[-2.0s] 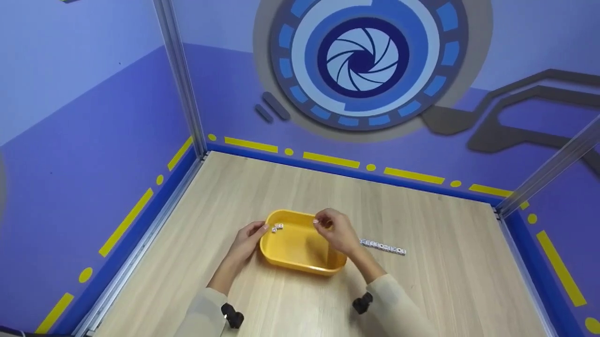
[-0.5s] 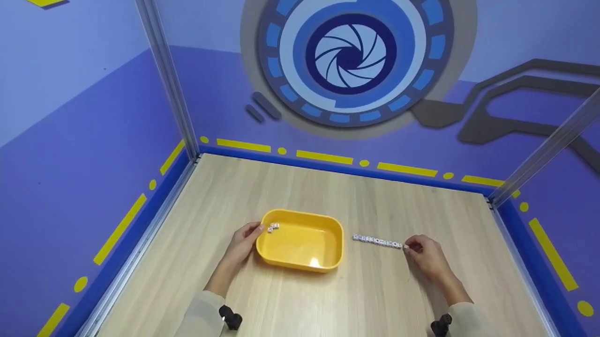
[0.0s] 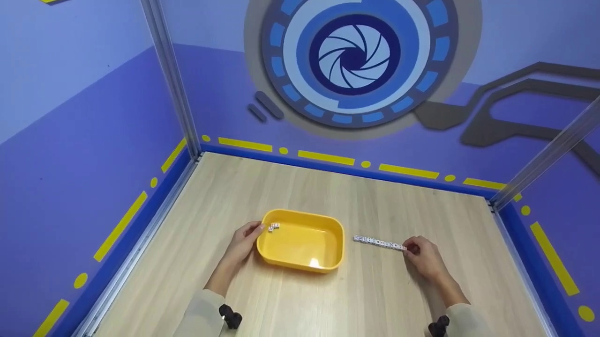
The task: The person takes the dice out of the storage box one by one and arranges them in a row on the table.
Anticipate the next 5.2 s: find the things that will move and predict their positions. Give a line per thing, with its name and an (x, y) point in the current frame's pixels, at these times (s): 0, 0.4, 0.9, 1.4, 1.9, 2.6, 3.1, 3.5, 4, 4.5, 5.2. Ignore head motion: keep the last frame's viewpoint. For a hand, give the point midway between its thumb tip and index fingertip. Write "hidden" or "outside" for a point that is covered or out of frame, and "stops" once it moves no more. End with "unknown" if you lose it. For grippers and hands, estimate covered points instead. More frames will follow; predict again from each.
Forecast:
small white die: (277, 226) (277, 226) (277, 226) (277, 226) (277, 226) (277, 226) (277, 226) (278, 226) (278, 230) (279, 232) (299, 223)
right hand: (407, 252) (406, 252) (405, 251) (396, 238) (338, 223) (286, 223) (282, 228) (282, 231) (283, 236) (283, 235) (301, 227)

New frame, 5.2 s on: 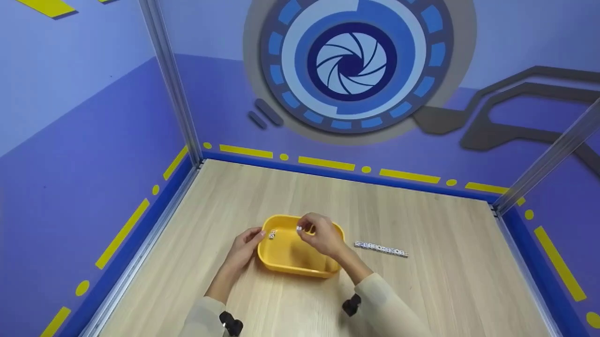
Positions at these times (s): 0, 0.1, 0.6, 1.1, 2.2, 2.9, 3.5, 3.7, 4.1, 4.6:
small white die: (299, 228) (309, 228) (355, 228) (401, 236) (411, 256) stops
right hand: (301, 233) (311, 232) (357, 232) (403, 239) (414, 259) (416, 256) (368, 246) (343, 238) (308, 231) (281, 234)

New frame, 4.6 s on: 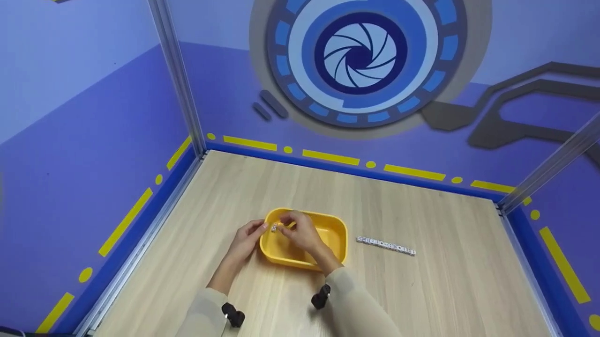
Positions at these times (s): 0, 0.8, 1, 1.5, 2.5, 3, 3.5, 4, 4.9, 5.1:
small white die: (274, 229) (273, 230) (274, 231) (274, 233) (370, 236) (420, 247) (422, 254) (418, 253) stops
right hand: (283, 227) (277, 234) (278, 235) (278, 236) (372, 240) (421, 251) (424, 258) (420, 257) (351, 230) (332, 228)

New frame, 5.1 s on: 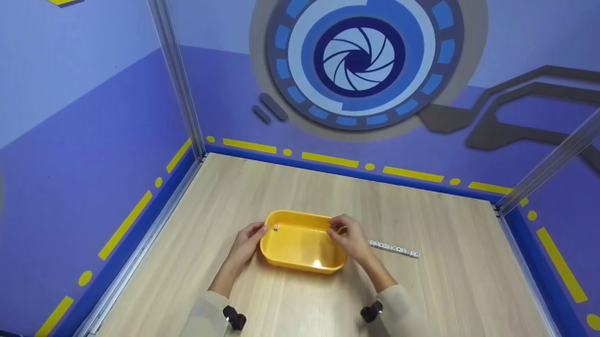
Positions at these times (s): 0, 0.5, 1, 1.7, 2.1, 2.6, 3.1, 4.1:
small white die: (276, 227) (276, 227) (276, 227) (278, 231) (286, 233) (334, 238) (399, 244) (422, 255)
right hand: (332, 230) (298, 226) (280, 230) (279, 235) (288, 237) (336, 240) (401, 249) (424, 259)

